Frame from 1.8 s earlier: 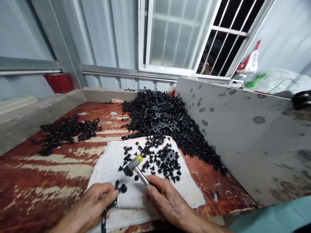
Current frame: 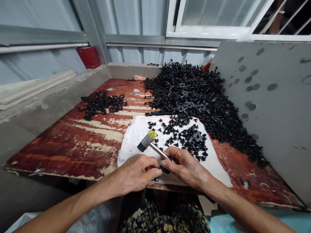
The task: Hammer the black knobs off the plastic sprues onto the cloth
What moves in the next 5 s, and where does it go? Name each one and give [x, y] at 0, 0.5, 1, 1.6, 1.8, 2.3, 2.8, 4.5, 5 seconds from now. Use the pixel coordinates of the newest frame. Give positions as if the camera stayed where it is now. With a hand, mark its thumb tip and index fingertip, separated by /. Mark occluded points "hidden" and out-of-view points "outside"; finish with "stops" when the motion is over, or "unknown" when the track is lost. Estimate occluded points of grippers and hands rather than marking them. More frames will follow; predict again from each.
mallet with yellow and black tips: [164, 156] [172, 145] [182, 145] [185, 148] [185, 148] [184, 149] [177, 149] hidden hidden
black branched plastic sprue: [155, 173] [152, 160] [149, 153] [151, 153] [151, 153] [150, 153] [150, 152] hidden hidden
left hand: [160, 170]/[152, 179] [160, 153]/[153, 152] [161, 149]/[150, 149] [159, 147]/[155, 150] [158, 148]/[155, 152] [158, 148]/[156, 153] [156, 149]/[156, 151] [156, 98]/[154, 97] [146, 96]/[146, 98]
right hand: [161, 161]/[165, 163] [164, 149]/[169, 154] [179, 150]/[178, 154] [182, 151]/[180, 154] [182, 152]/[180, 154] [183, 154]/[179, 158] [193, 161]/[177, 146] unknown

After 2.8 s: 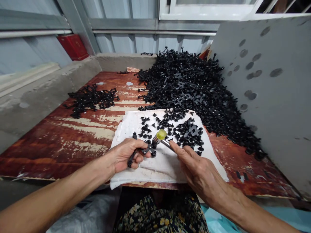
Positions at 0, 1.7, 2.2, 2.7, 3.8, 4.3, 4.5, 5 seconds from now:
mallet with yellow and black tips: [170, 146] hidden hidden hidden [196, 148] [191, 151] stops
black branched plastic sprue: hidden hidden [137, 97] [154, 106] [170, 156] [161, 156] [138, 146] [137, 146]
left hand: [148, 146]/[147, 150] [149, 91]/[147, 90] [137, 90]/[138, 92] [161, 100]/[153, 102] [182, 147]/[170, 151] [172, 152]/[158, 152] [151, 140]/[142, 145] [147, 140]/[141, 145]

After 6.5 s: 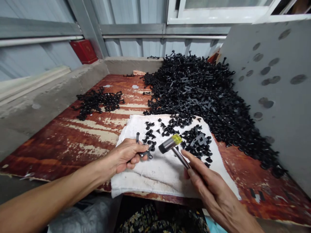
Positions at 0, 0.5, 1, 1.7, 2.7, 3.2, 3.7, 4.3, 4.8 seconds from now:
mallet with yellow and black tips: [184, 162] [163, 148] [163, 146] [168, 149] [162, 149] [182, 150] stops
black branched plastic sprue: [141, 152] [141, 153] [141, 153] [136, 150] [146, 173] [145, 160] [145, 160] [142, 160] [145, 159]
left hand: [152, 147]/[145, 151] [146, 150]/[146, 152] [146, 150]/[145, 154] [141, 147]/[138, 150] [150, 159]/[148, 164] [154, 146]/[145, 154] stops
right hand: [188, 169]/[178, 154] [187, 168]/[162, 145] [187, 166]/[166, 142] [194, 168]/[169, 147] [156, 156]/[158, 161] [177, 155]/[175, 155] stops

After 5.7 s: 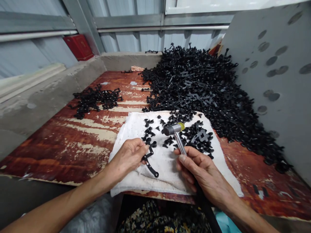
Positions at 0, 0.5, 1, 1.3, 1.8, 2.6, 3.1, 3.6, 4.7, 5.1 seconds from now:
mallet with yellow and black tips: [181, 148] [177, 137] [175, 137] [176, 145] [158, 153] [177, 148] [177, 148] [177, 148] [161, 138] [170, 133]
black branched plastic sprue: [146, 159] [145, 158] [145, 160] [145, 160] [147, 169] [141, 152] [142, 152] [142, 152] [142, 153] [144, 154]
left hand: [154, 146]/[144, 153] [151, 146]/[144, 152] [151, 146]/[143, 153] [151, 145]/[143, 153] [138, 163]/[141, 157] [143, 142]/[136, 151] [143, 142]/[136, 151] [144, 142]/[137, 151] [144, 144]/[140, 153] [143, 145]/[140, 154]
right hand: [178, 154]/[175, 155] [189, 158]/[171, 135] [189, 158]/[168, 139] [169, 154]/[169, 157] [149, 162]/[160, 168] [171, 153]/[170, 155] [172, 154]/[171, 155] [172, 154]/[171, 156] [182, 154]/[161, 133] [183, 152]/[163, 132]

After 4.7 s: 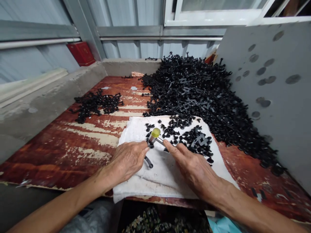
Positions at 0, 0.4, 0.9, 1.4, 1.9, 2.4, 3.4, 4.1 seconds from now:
mallet with yellow and black tips: [164, 143] [172, 138] [158, 139] [166, 146] [161, 146] [166, 153] stops
black branched plastic sprue: [145, 157] [146, 159] [137, 156] [126, 154] [120, 152] [129, 150] stops
left hand: [146, 148]/[142, 157] [145, 149]/[142, 158] [141, 149]/[132, 159] [140, 148]/[131, 149] [136, 148]/[128, 148] [143, 146]/[136, 146] [144, 146]/[136, 150] [145, 146]/[137, 150]
right hand: [184, 158]/[164, 138] [185, 157]/[166, 137] [177, 154]/[158, 138] [183, 162]/[165, 145] [180, 162]/[160, 144] [186, 169]/[166, 151] stops

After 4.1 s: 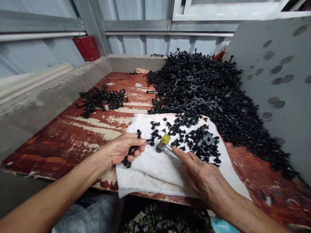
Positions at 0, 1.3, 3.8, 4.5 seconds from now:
mallet with yellow and black tips: [172, 150] [168, 138] [218, 152] [217, 159]
black branched plastic sprue: hidden hidden [171, 102] [198, 173]
left hand: [151, 143]/[142, 146] [149, 144]/[142, 147] [174, 106]/[172, 108] [218, 173]/[195, 180]
right hand: [191, 167]/[171, 148] [188, 154]/[167, 137] [216, 153]/[206, 154] [210, 163]/[197, 151]

